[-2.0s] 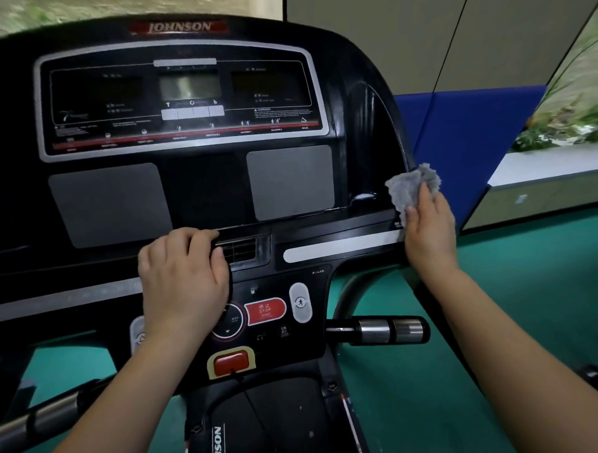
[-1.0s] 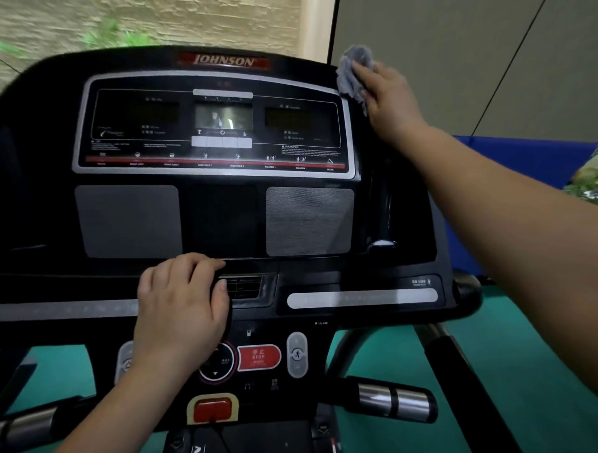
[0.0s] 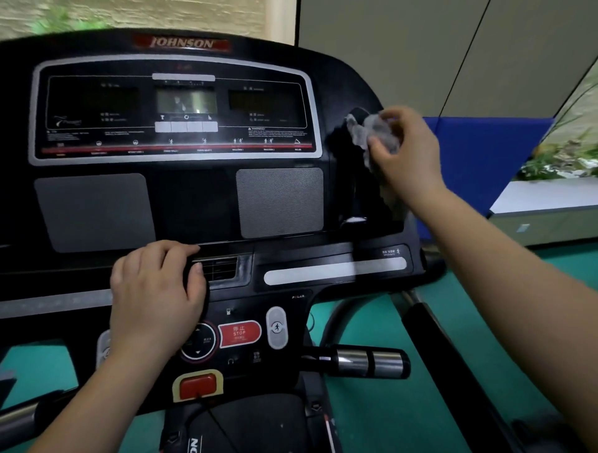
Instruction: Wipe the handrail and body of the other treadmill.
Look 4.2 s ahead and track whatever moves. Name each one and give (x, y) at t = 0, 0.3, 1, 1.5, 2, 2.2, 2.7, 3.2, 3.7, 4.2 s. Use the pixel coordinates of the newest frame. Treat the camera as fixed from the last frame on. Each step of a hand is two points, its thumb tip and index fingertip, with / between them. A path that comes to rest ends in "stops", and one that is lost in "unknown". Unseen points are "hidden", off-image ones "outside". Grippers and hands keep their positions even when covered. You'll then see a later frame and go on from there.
small gray cleaning cloth: (372, 135) (353, 132) (352, 160) (353, 215) (353, 212) (352, 219) (350, 215) (300, 224) (339, 223) (356, 228)
right hand: (374, 135)/(382, 113) (357, 137)/(355, 132) (356, 158)/(359, 158) (362, 220)/(343, 215) (361, 212)/(351, 216) (364, 225)/(345, 222) (367, 217)/(349, 221) (310, 229)/(298, 232) (352, 229)/(341, 231) (363, 228)/(350, 227)

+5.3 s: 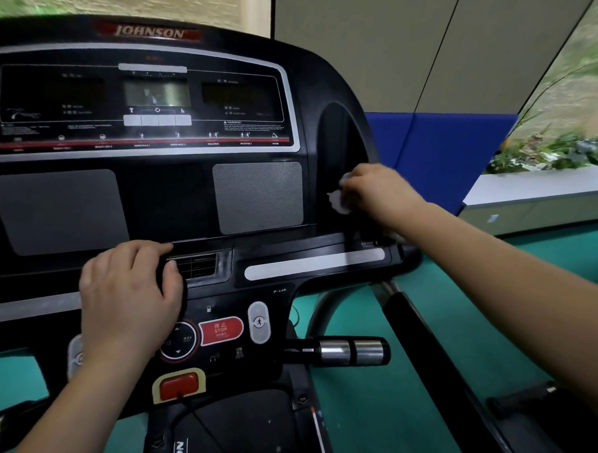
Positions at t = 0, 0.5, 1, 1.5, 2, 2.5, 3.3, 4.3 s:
small gray cleaning cloth: (341, 196) (307, 224) (343, 264) (358, 350) (321, 346) (364, 349) (349, 341) (291, 348)
right hand: (348, 195)/(345, 190) (314, 223)/(301, 227) (346, 245)/(338, 235) (372, 388)/(351, 316) (324, 372)/(321, 332) (374, 376)/(368, 338) (348, 362)/(342, 326) (285, 349)/(303, 345)

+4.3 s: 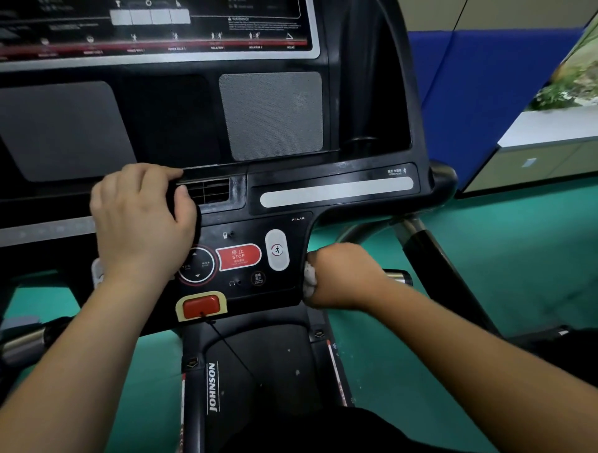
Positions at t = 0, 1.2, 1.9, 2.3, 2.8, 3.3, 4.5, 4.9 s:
small gray cleaning cloth: (310, 278) (319, 282) (388, 282) (357, 323) (311, 321) (378, 281) (445, 290) (566, 388)
left hand: (177, 187)/(171, 173) (174, 187)/(169, 174) (172, 188)/(168, 173) (174, 186)/(169, 172) (173, 187)/(168, 173) (175, 187)/(169, 173) (378, 269)/(378, 253) (392, 271)/(365, 279)
right hand: (304, 279)/(323, 275) (314, 296)/(323, 281) (379, 297)/(384, 270) (337, 334)/(345, 331) (304, 305)/(296, 303) (342, 285)/(357, 275) (447, 279)/(440, 296) (565, 394)/(549, 381)

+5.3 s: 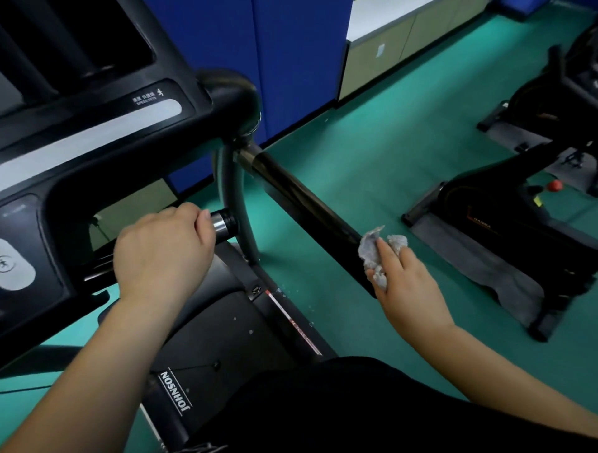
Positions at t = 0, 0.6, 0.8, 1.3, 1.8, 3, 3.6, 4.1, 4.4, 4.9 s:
small gray cleaning cloth: (378, 255) (286, 177) (264, 154) (264, 155) (229, 159) (315, 197) (259, 189) (257, 192) (286, 215) (264, 202)
right hand: (371, 271)/(381, 235) (286, 187)/(290, 160) (268, 169)/(273, 146) (274, 174)/(269, 148) (231, 139)/(226, 142) (315, 204)/(307, 183) (286, 211)/(283, 212) (266, 202)/(270, 203) (279, 215)/(287, 212) (266, 214)/(278, 207)

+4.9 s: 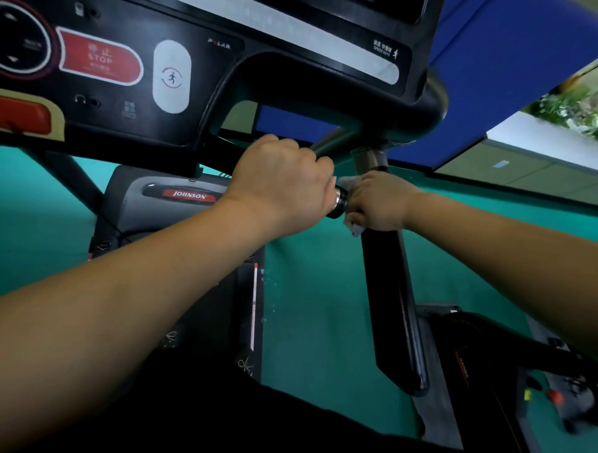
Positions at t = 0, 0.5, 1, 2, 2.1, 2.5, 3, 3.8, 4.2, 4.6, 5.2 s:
small gray cleaning cloth: (351, 205) (361, 312) (369, 344) (415, 292) (423, 301) (426, 346) (420, 303) (376, 181) (365, 253) (380, 346) (418, 379)
left hand: (327, 175)/(300, 180) (333, 173)/(300, 171) (330, 170)/(300, 167) (390, 338)/(405, 337) (401, 347)/(418, 350) (409, 355)/(407, 346) (411, 336)/(403, 348) (416, 328)/(406, 336) (421, 332)/(401, 340) (411, 330)/(401, 346) (400, 365)/(377, 345)
right hand: (346, 217)/(357, 219) (363, 338)/(372, 334) (369, 375)/(379, 371) (414, 294)/(414, 296) (426, 304)/(418, 302) (422, 361)/(427, 336) (420, 323)/(416, 286) (391, 181)/(373, 176) (384, 241)/(362, 232) (400, 318)/(368, 321) (423, 360)/(412, 367)

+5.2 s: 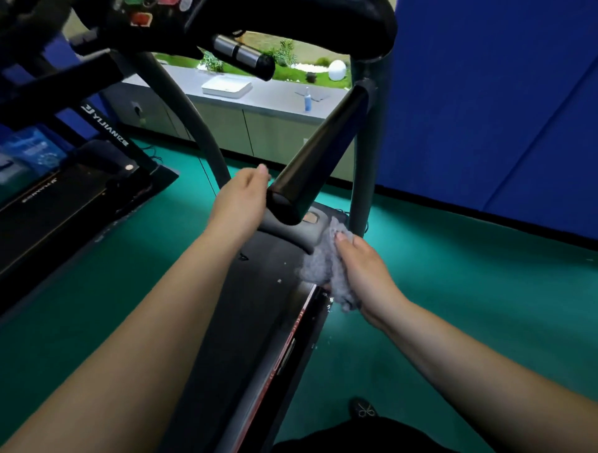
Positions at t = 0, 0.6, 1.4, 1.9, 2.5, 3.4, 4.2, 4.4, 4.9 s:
small gray cleaning cloth: (329, 264) (309, 365) outside hidden hidden outside outside outside outside
left hand: (260, 162)/(271, 179) (206, 417)/(207, 407) outside unknown
right hand: (333, 232)/(322, 244) (292, 347)/(288, 335) outside unknown

